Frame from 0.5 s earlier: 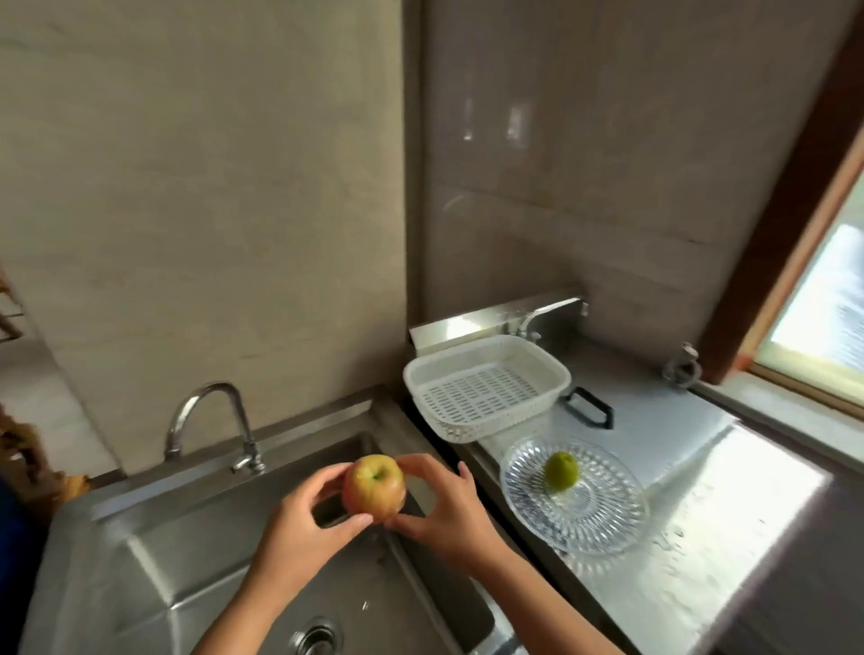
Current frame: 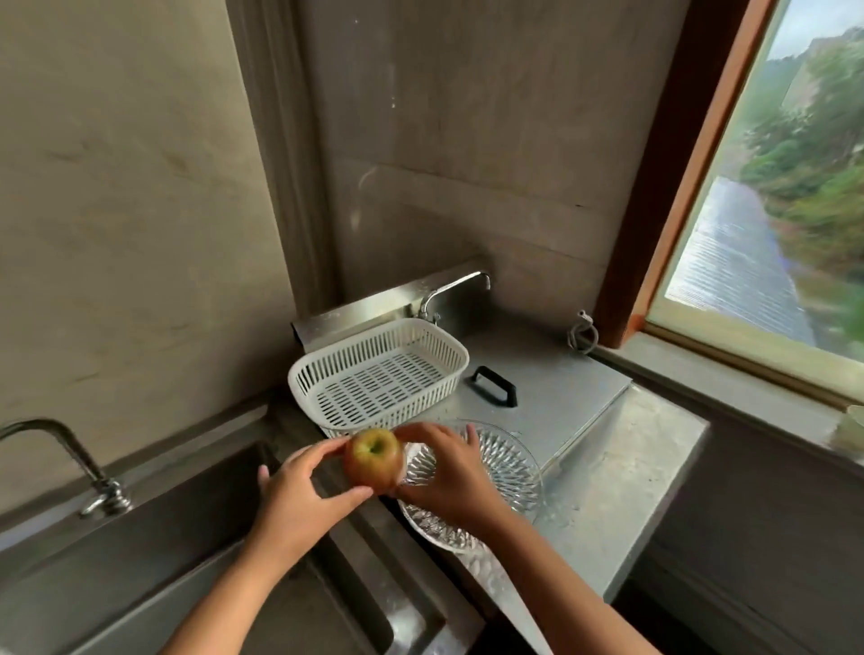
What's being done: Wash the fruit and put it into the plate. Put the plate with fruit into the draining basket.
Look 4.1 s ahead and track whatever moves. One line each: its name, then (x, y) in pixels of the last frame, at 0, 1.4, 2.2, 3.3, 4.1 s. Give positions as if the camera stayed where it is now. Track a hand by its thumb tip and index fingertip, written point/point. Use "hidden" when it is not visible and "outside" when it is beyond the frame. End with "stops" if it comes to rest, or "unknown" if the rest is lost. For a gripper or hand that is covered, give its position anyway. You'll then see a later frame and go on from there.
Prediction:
red-yellow apple: (374, 459) (481, 488) (471, 500) (398, 376) (378, 380)
clear glass plate: (471, 486) (471, 486) (477, 490) (405, 372) (382, 377)
small green fruit: (455, 461) (455, 461) (455, 461) (383, 348) (366, 355)
left hand: (371, 484)/(353, 433) (483, 504)/(457, 468) (427, 530)/(403, 501) (354, 400)/(336, 379) (338, 405)/(323, 388)
right hand: (383, 487)/(393, 433) (490, 500)/(489, 472) (538, 476)/(522, 456) (461, 354)/(447, 340) (436, 356)/(423, 347)

